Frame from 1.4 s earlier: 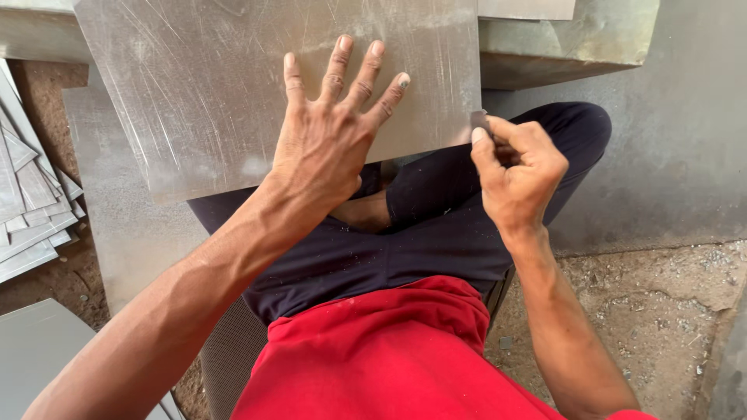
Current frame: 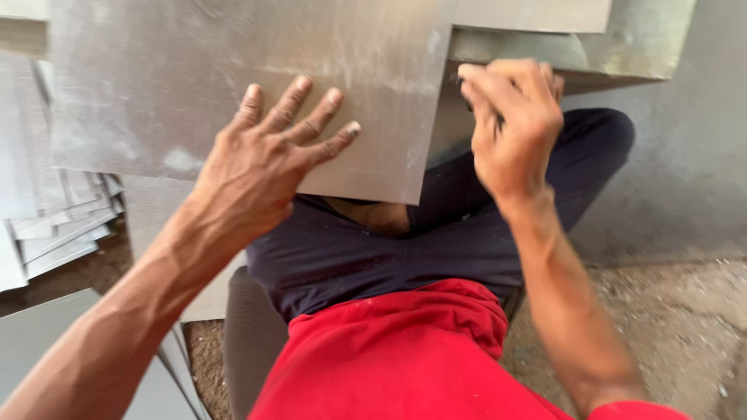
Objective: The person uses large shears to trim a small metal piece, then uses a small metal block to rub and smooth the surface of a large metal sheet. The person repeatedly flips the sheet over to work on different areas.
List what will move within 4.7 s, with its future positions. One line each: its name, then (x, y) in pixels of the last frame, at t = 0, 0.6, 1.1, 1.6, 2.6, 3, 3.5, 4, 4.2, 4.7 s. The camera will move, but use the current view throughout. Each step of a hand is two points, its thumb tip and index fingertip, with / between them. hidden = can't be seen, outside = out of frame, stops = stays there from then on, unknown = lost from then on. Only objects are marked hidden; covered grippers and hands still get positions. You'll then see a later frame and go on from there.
small dark metal block: (462, 84) (423, 148) (555, 209) (461, 64) (489, 123) (572, 154) (476, 175) (471, 106) (456, 88) (412, 219)
large scratched metal sheet: (247, 82) (246, 69) (240, 56) (241, 71) (261, 81) (279, 92) (275, 95) (250, 64) (247, 61) (254, 53)
left hand: (286, 159)/(363, 124) (278, 176)/(350, 130) (283, 199)/(299, 89) (322, 174)/(388, 130) (367, 152)/(422, 87) (372, 164)/(425, 98) (373, 168)/(428, 94) (312, 146)/(393, 100) (359, 147)/(408, 103) (346, 159)/(397, 110)
right hand: (469, 106)/(473, 98) (437, 134)/(421, 125) (562, 174)/(542, 157) (476, 69)/(472, 67) (495, 137)/(503, 124) (542, 121)/(548, 116) (459, 157)/(464, 157) (489, 120)/(493, 115) (469, 106)/(455, 103) (441, 177)/(437, 169)

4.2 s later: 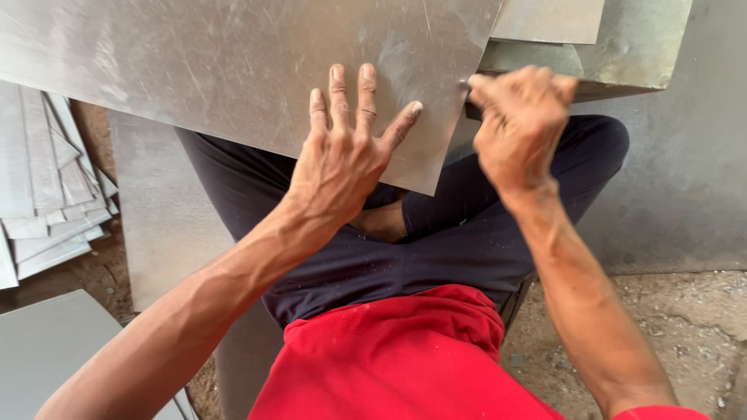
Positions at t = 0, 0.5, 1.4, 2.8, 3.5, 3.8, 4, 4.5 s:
small dark metal block: (466, 86) (422, 221) (487, 99) (409, 157) (439, 191) (521, 188) (471, 112) (442, 88)
large scratched metal sheet: (251, 64) (258, 56) (309, 98) (306, 96) (345, 94) (281, 94) (272, 97) (241, 107)
left hand: (366, 148)/(416, 103) (353, 161)/(405, 110) (309, 170)/(384, 112) (375, 161)/(431, 92) (387, 178)/(441, 93) (332, 172)/(397, 112) (304, 164)/(371, 127) (311, 174)/(375, 125)
right hand: (479, 105)/(465, 102) (450, 178)/(447, 169) (487, 113)/(499, 99) (457, 151)/(463, 143) (506, 171)/(506, 186) (516, 164)/(523, 155) (478, 121)/(482, 113) (459, 84)/(440, 74)

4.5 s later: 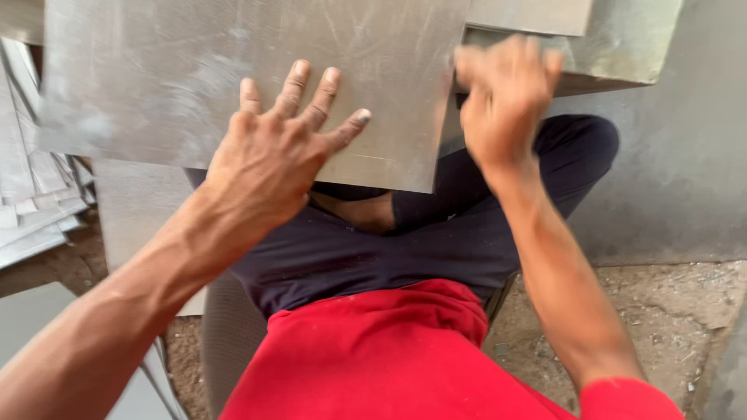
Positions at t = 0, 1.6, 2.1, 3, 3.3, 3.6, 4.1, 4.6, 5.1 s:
small dark metal block: (456, 70) (475, 207) (595, 189) (603, 193) (566, 85) (524, 158) (470, 230) (490, 161) (564, 168)
large grey metal sheet with pale streak: (528, 14) (528, 14) outside (318, 16) (284, 22) (289, 31) (303, 38) (325, 66) (331, 65)
left hand: (316, 155)/(384, 107) outside outside (404, 134)/(411, 24) (403, 161)/(487, 115) (414, 166)/(497, 104) (429, 159)/(509, 95) (453, 164)/(536, 93) (440, 146)/(522, 93)
right hand: (475, 66)/(455, 56) (460, 200)/(450, 188) (582, 174)/(563, 165) (606, 188)/(611, 174) (568, 86)/(577, 76) (547, 133)/(527, 127) (501, 233)/(494, 227) (510, 156)/(520, 151) (574, 185)/(580, 174)

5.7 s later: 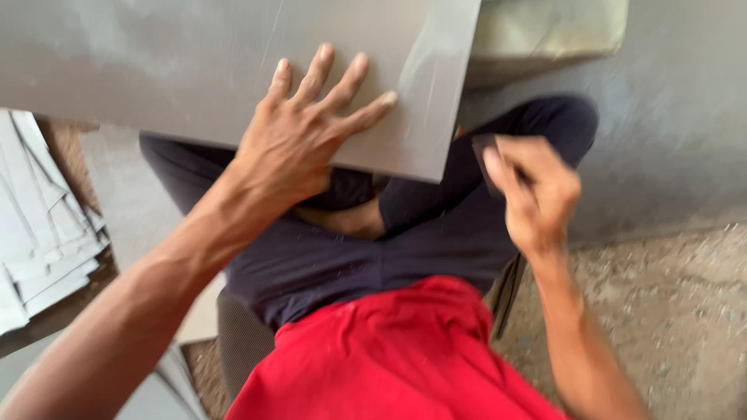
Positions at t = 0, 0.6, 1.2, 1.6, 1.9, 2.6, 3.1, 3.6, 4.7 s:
small dark metal block: (486, 154) (431, 88) (561, 182) (447, 76) (405, 145) (481, 141) (500, 135) (503, 130) (420, 65)
large grey metal sheet with pale streak: (233, 64) (213, 84) (270, 64) (275, 78) (263, 86) (304, 92) (302, 92) (308, 82) (243, 71)
left hand: (329, 156)/(401, 101) (361, 149)/(399, 103) (267, 205)/(296, 126) (317, 164)/(359, 115) (317, 155)/(354, 100) (356, 143)/(405, 85) (363, 165)/(412, 74) (362, 146)/(413, 73) (321, 151)/(357, 89)
right hand: (495, 159)/(501, 146) (448, 84)/(437, 85) (584, 154)/(549, 130) (455, 89)/(455, 73) (408, 113)/(402, 112) (480, 153)/(484, 149) (504, 110)/(507, 112) (487, 129)/(498, 115) (442, 72)/(432, 58)

